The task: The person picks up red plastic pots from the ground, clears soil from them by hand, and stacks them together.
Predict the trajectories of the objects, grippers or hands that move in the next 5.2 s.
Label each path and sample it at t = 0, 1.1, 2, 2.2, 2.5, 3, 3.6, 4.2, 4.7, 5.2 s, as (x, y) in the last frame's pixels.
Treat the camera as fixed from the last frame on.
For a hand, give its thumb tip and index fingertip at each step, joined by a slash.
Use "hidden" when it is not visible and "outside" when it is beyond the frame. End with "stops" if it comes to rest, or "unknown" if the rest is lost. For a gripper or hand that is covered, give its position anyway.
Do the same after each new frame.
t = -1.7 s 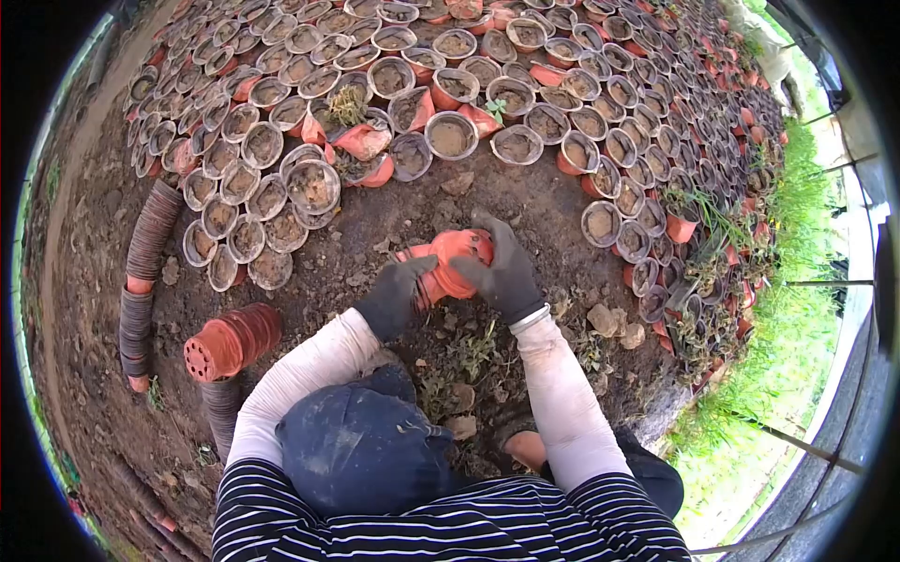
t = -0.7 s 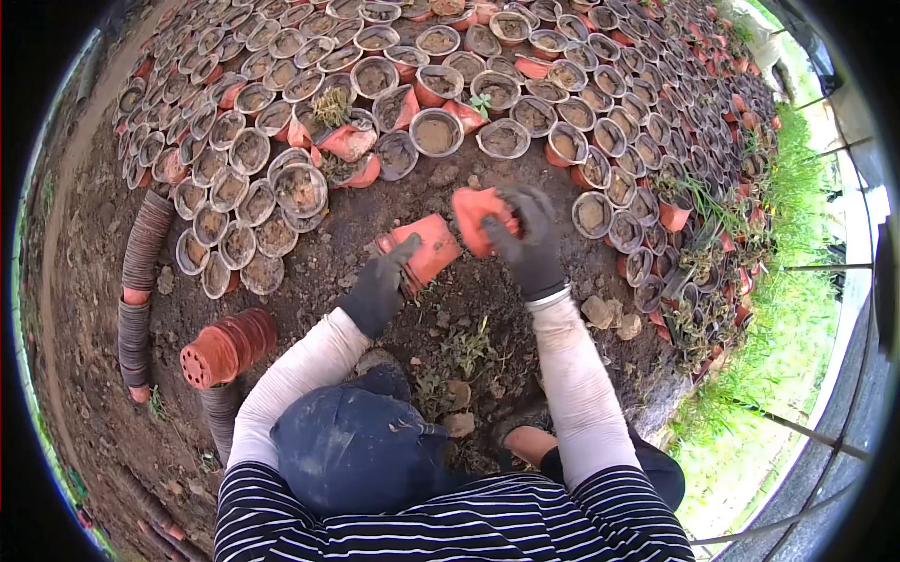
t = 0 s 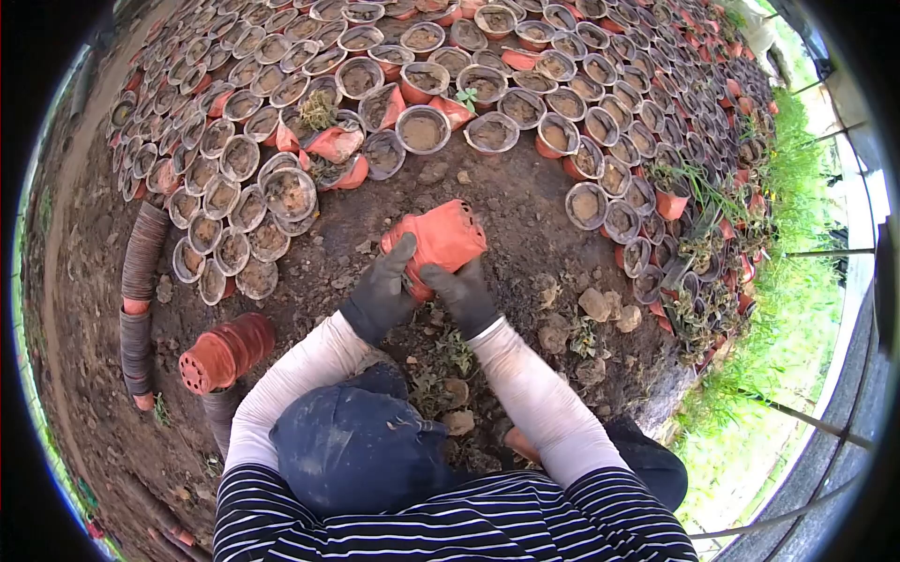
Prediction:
stack of red plastic pots: (419, 253) (396, 227) (394, 251) (398, 251) (390, 240) (411, 246) (420, 267) (436, 256) (419, 254) (414, 232)
red plastic pot: (585, 207) (511, 229) (424, 251) (439, 256) (489, 240) (467, 228) (451, 240) hidden hidden hidden
red plastic pot: (620, 222) (620, 222) (620, 222) (620, 222) (620, 222) (620, 222) (620, 222) (620, 222) (621, 219) (520, 267)
left hand: (425, 263)/(432, 237) (398, 246)/(398, 233) (403, 252)/(409, 242) (406, 248)/(417, 237) (389, 245)/(401, 236) (407, 252)/(417, 235) (399, 242)/(433, 232) (431, 270)/(438, 244) (413, 267)/(413, 242) (419, 258)/(420, 238)
right hand: (427, 269)/(439, 226) (533, 223)/(522, 214) (418, 270)/(442, 223) (441, 256)/(457, 222) (491, 246)/(502, 215) (466, 240)/(488, 197) (440, 268)/(477, 207) (480, 280)/(485, 245) (608, 220)/(614, 219) (527, 253)/(529, 229)

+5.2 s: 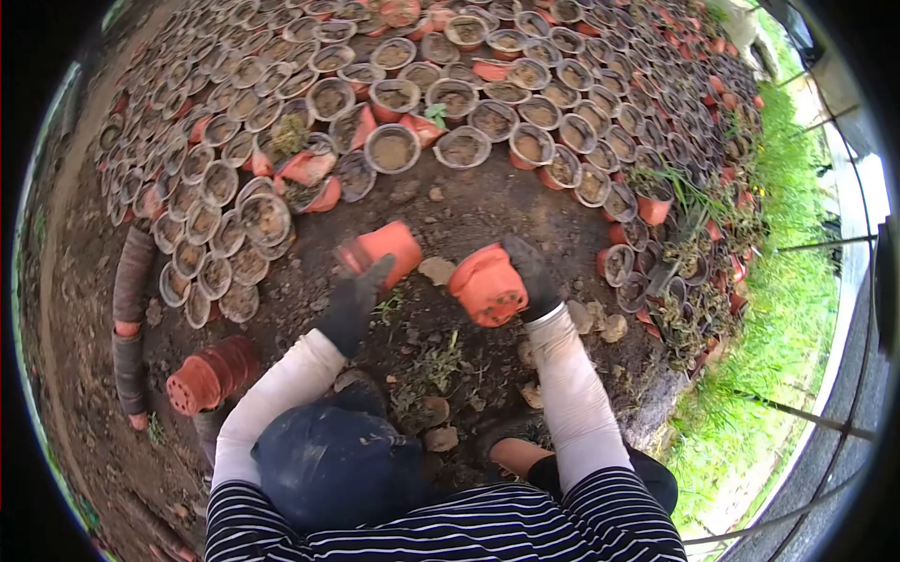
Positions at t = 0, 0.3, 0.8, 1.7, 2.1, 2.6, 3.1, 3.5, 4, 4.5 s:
stack of red plastic pots: (381, 254) (389, 264) (363, 271) (382, 270) (384, 277) (393, 274) (391, 269) (387, 261) (367, 272) (378, 273)
red plastic pot: (488, 285) (440, 288) (387, 275) (426, 244) (426, 243) hidden hidden hidden hidden hidden
red plastic pot: (616, 264) (616, 264) (616, 264) (616, 264) (616, 264) (616, 264) (617, 257) (497, 259) (407, 270) (458, 267)
left hand: (387, 281)/(388, 260) (398, 279)/(404, 263) (370, 270)/(377, 270) (375, 268)/(396, 254) (364, 256)/(390, 247) (391, 298)/(392, 268) (378, 270)/(385, 252) (374, 274)/(383, 258) (372, 279)/(380, 260) (365, 266)/(385, 261)
right hand: (496, 270)/(498, 246) (440, 272)/(437, 249) (383, 291)/(406, 240) (431, 249)/(463, 206) (411, 265)/(438, 223) (434, 289)/(446, 260) (613, 268)/(619, 257) (522, 239)/(505, 230) (433, 255)/(441, 230) (469, 241)/(475, 232)

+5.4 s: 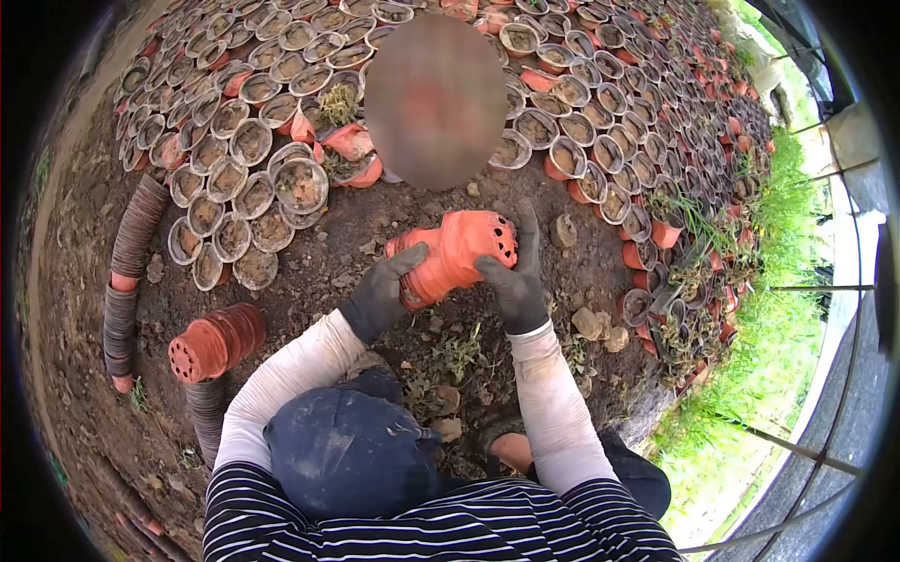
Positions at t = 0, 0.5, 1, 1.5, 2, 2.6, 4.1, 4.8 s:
stack of red plastic pots: (429, 266) (434, 264) (435, 263) (400, 334) (213, 427) (160, 379) (192, 344) (196, 353)
left hand: (418, 247)/(438, 239) (419, 246)/(442, 241) (410, 261)/(440, 235) (406, 396)/(348, 283) (190, 453)/(171, 386) (171, 384)/(126, 369) (216, 365)/(172, 337) (207, 358)/(193, 354)
right hand: (483, 255)/(512, 208) (469, 268)/(529, 215) (429, 294)/(439, 254) (405, 364)/(425, 301) (385, 378)/(388, 314) (463, 353)/(461, 325) (445, 334)/(438, 309) (680, 407)/(691, 380)

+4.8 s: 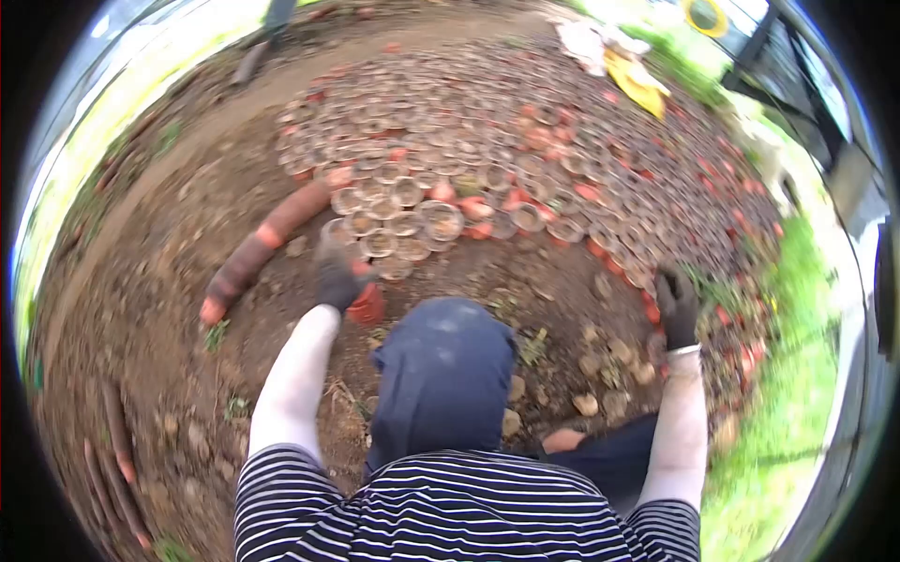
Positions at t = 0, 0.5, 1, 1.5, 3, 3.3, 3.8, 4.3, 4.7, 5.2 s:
red plastic pot: hidden hidden hidden hidden (658, 337) (664, 350) (669, 332) (659, 325) (640, 319) (619, 310)
left hand: (366, 280)/(348, 279) (356, 412)/(348, 413) (385, 350)/(375, 350) (396, 371)/(386, 368) (647, 318)/(642, 322) (659, 337)/(656, 343) (650, 321)/(645, 327) (656, 302)/(663, 316) (639, 298)/(640, 307) (622, 297)/(622, 304)
right hand: (660, 280)/(662, 269) (775, 355)/(777, 348) (616, 183)/(617, 177) (566, 242)/(567, 240) (673, 335)/(680, 329) (669, 345)/(670, 347) (668, 335)/(678, 325) (672, 335)/(672, 327) (659, 359)/(660, 357) (660, 343)/(658, 345)

